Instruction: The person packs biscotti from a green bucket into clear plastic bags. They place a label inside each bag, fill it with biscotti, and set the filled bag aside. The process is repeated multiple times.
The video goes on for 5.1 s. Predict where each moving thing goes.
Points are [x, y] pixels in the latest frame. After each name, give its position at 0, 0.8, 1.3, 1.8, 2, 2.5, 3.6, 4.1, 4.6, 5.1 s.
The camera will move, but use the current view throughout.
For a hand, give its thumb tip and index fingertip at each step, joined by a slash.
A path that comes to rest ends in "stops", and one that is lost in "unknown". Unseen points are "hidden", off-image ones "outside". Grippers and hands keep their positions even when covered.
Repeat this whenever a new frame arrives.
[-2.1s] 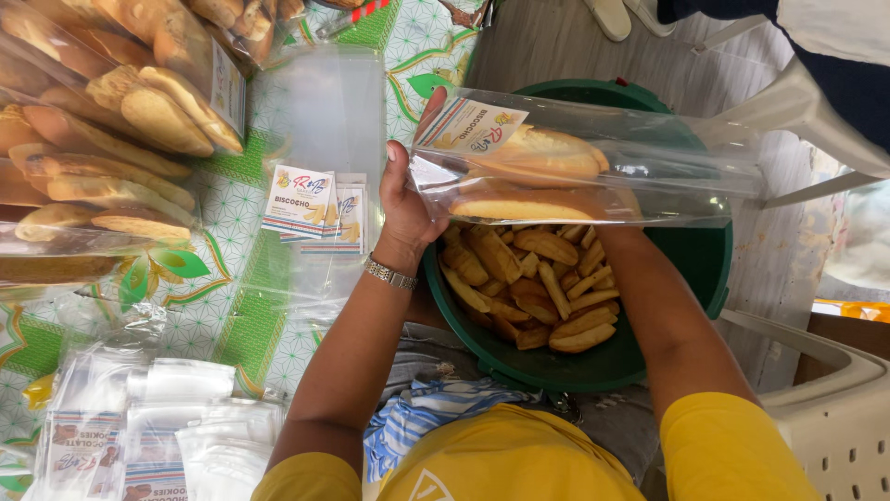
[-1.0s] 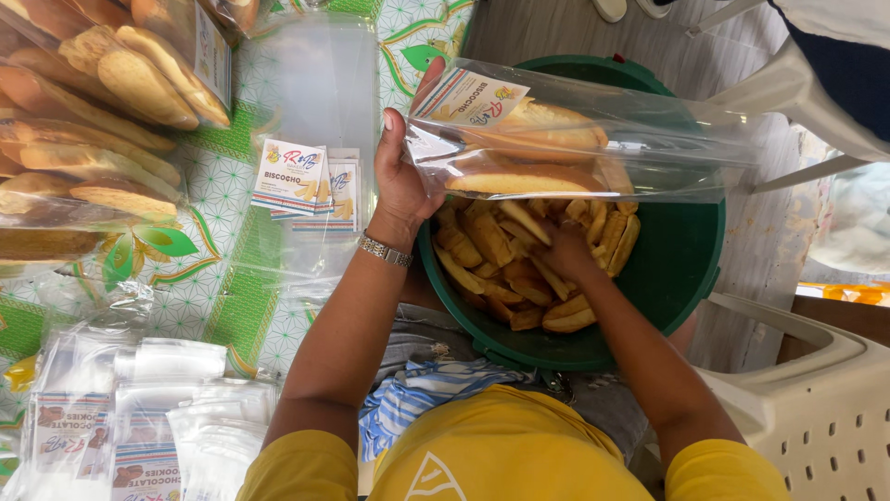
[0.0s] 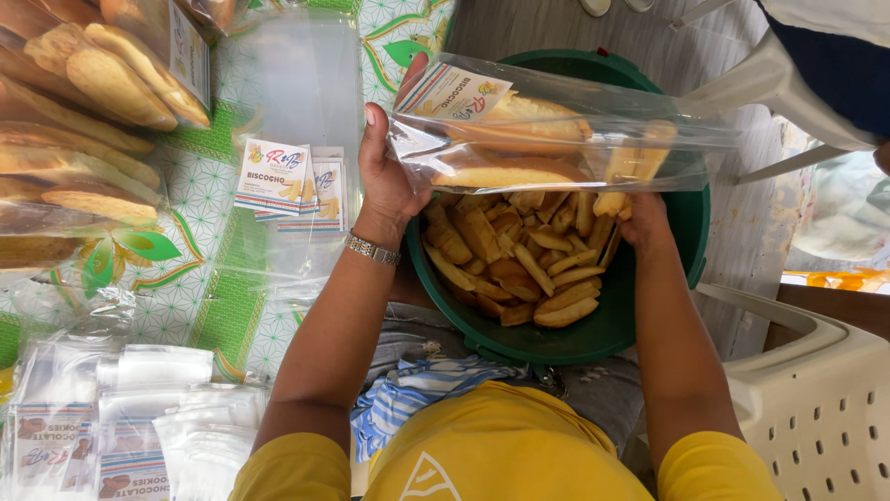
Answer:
clear labeled biscotti bag: [548, 131] [550, 129] [545, 127] [546, 129] [546, 126] [550, 126] [546, 103] [555, 118] [549, 116] [541, 114]
handful of biscotti: hidden hidden hidden hidden hidden hidden [535, 233] [521, 252] [505, 271] [651, 210]
right hand: [611, 180]/[608, 174] [509, 208]/[518, 184] [497, 188]/[505, 161] [500, 186]/[507, 163] [503, 190]/[511, 163] [492, 213]/[505, 167] [557, 235]/[567, 212] [543, 258]/[545, 226] [527, 288]/[533, 252] [673, 247]/[694, 218]

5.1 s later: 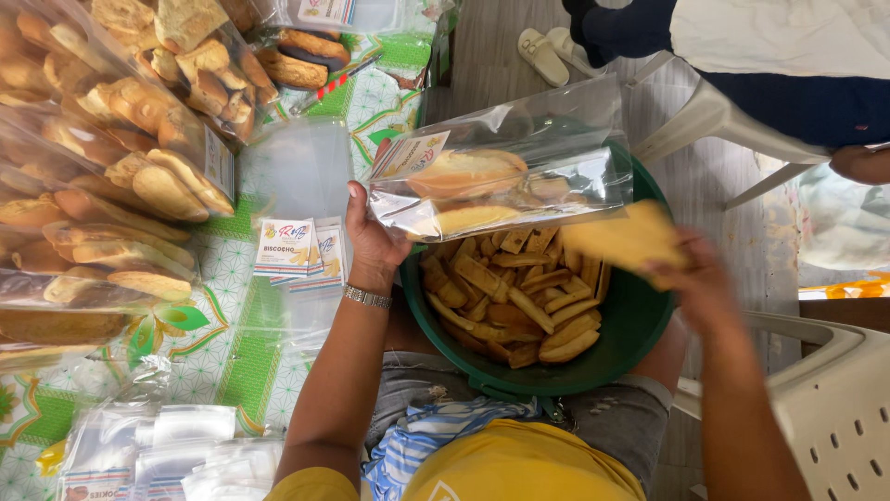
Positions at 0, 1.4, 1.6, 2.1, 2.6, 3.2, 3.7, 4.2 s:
clear labeled biscotti bag: [501, 170] [536, 209] [540, 239] [515, 178] stops
handful of biscotti: [626, 239] [517, 215] [502, 260] [471, 207] [472, 212] [471, 212] [473, 211] [474, 205]
handful of biscotti: hidden hidden hidden hidden [605, 250] [569, 247] [582, 272] [572, 260]
left hand: [347, 182]/[389, 146] [408, 212]/[428, 141] [428, 227]/[448, 151] [368, 190]/[402, 140] [367, 190]/[402, 143] [366, 192]/[402, 145] [367, 187]/[403, 144] [370, 185]/[405, 144]
right hand: [652, 270]/[667, 242] [650, 188]/[626, 182] [581, 210]/[563, 190] [606, 250]/[611, 250] [613, 243]/[611, 241] [569, 223]/[566, 227] [586, 268]/[590, 261] [570, 253]/[582, 241]

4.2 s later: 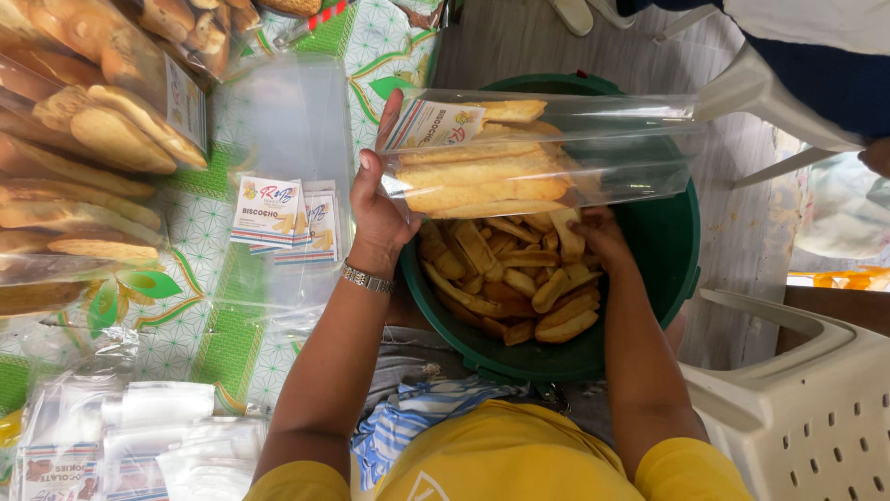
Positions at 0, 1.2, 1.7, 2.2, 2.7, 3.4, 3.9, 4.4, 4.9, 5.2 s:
clear labeled biscotti bag: [537, 153] [538, 145] [552, 183] [536, 156] [558, 174] [558, 213] [556, 232] [552, 218] [557, 236] [541, 168]
handful of biscotti: [480, 181] [476, 188] [483, 214] [484, 185] [503, 218] hidden hidden hidden hidden hidden
handful of biscotti: [567, 230] [808, 149] [652, 205] [686, 160] [661, 175] [543, 224] [525, 242] [505, 227] hidden hidden
left hand: [359, 154]/[400, 100] [375, 180]/[385, 92] [405, 212]/[408, 98] [391, 166]/[395, 94] [431, 217]/[419, 104] [409, 217]/[433, 106] [426, 242]/[448, 118] [408, 199]/[442, 112] [431, 187]/[459, 125] [379, 139]/[445, 128]
right hand: [567, 223]/[579, 210] [770, 200]/[822, 147] [673, 224]/[661, 170] [708, 190]/[747, 157] [722, 173]/[700, 147] [629, 274]/[629, 232] [629, 225]/[636, 191] [581, 263]/[587, 234] [591, 251]/[576, 243] [682, 279]/[667, 219]

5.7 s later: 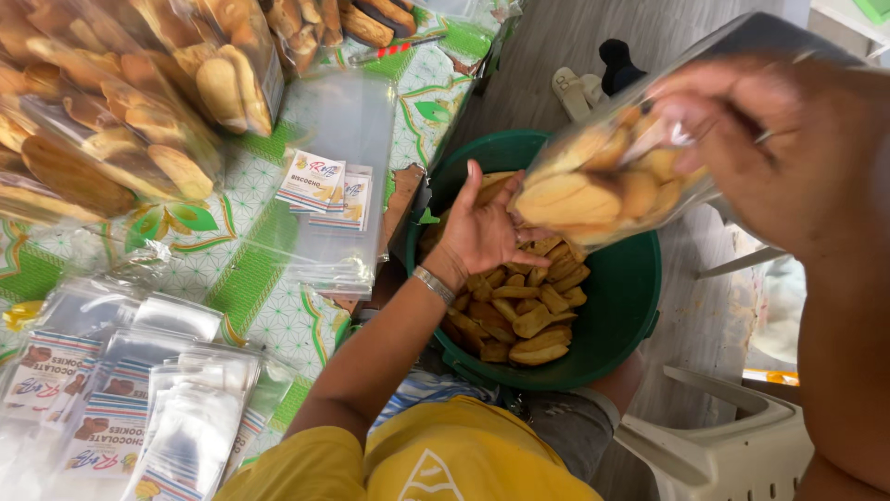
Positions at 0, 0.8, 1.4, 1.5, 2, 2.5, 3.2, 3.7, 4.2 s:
clear labeled biscotti bag: [647, 153] [592, 267] [638, 279] [640, 282] [642, 289] [604, 286] [597, 296] [607, 293] [602, 306]
left hand: [470, 163]/[530, 177] [460, 244]/[492, 223] [560, 244]/[555, 232] [548, 252]/[543, 246] [528, 253]/[536, 239] [499, 273]/[530, 234] [497, 232]/[524, 207] [492, 232]/[519, 203] [510, 269]/[522, 214]
right hand: [675, 95]/[664, 84] [699, 232]/[662, 236] [732, 261]/[707, 268] [729, 262]/[705, 269] [743, 273]/[718, 276] [773, 270]/[739, 267] [616, 319]/[627, 290] [684, 342]/[683, 314] [624, 343]/[627, 315]

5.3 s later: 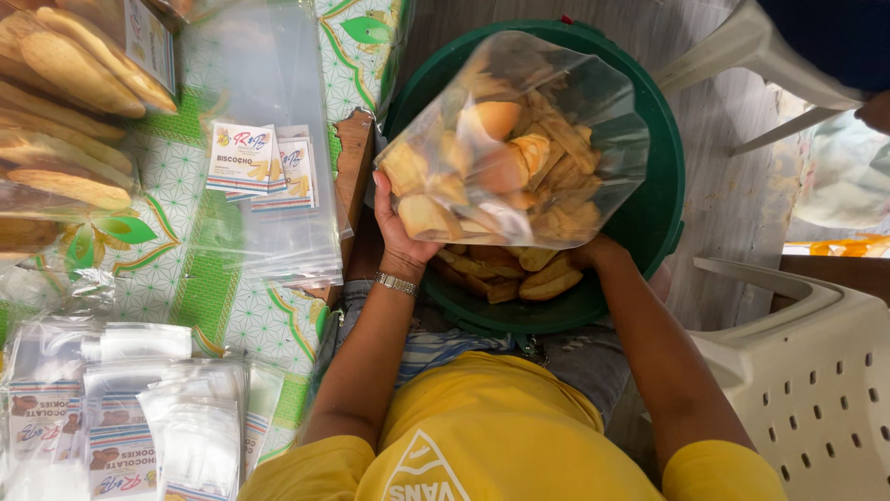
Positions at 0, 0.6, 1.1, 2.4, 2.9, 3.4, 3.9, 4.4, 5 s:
clear labeled biscotti bag: [512, 150] [497, 246] [481, 248] [509, 196] [560, 255] [568, 261] [554, 248] [557, 255] [543, 263]
long biscotti slice: hidden hidden hidden [694, 235] [566, 257] [525, 236] [507, 211] [489, 209] hidden
left hand: [372, 174]/[422, 149] [364, 184]/[416, 161] [358, 185]/[422, 153] [359, 205]/[391, 128] [434, 300]/[438, 143] [452, 279]/[461, 148] [428, 169]/[473, 163] [433, 187]/[486, 193] [433, 199]/[483, 200]
right hand: [548, 245]/[542, 234] [551, 250]/[548, 237] [550, 259]/[549, 245] [759, 241]/[763, 214] [654, 301]/[623, 258] [615, 282]/[604, 270] [585, 289]/[579, 253] [628, 278]/[601, 257] [585, 265]/[523, 201]

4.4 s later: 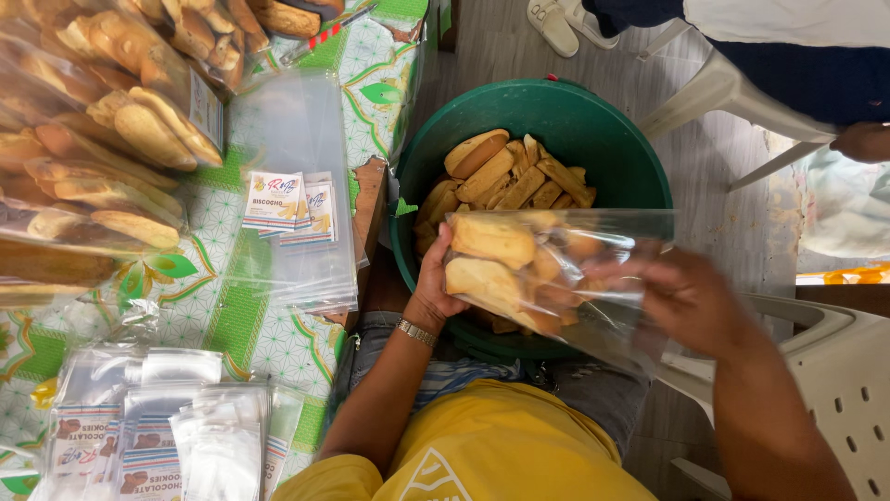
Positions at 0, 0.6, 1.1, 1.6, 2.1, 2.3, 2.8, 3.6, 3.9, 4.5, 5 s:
clear labeled biscotti bag: [556, 276] [542, 285] [540, 289] [545, 277] [539, 260] [534, 257] [538, 219] [539, 247] [178, 300] outside outside
left hand: [442, 222]/[492, 226] [445, 235]/[491, 234] [448, 234]/[489, 234] [448, 231]/[492, 232] [444, 229]/[493, 229] [441, 229]/[489, 227] [442, 230]/[509, 237] [512, 297]/[514, 273] [30, 476]/outside outside [301, 221]/[210, 194]
right hand: [620, 290]/[592, 271] [575, 277]/[515, 225] [550, 279]/[498, 253] [549, 291]/[497, 275] [531, 284]/[492, 275] [522, 292]/[493, 280] [540, 275]/[531, 250] [603, 270]/[595, 241] [611, 210]/[625, 148] [614, 213]/[623, 173] [602, 243]/[602, 199]

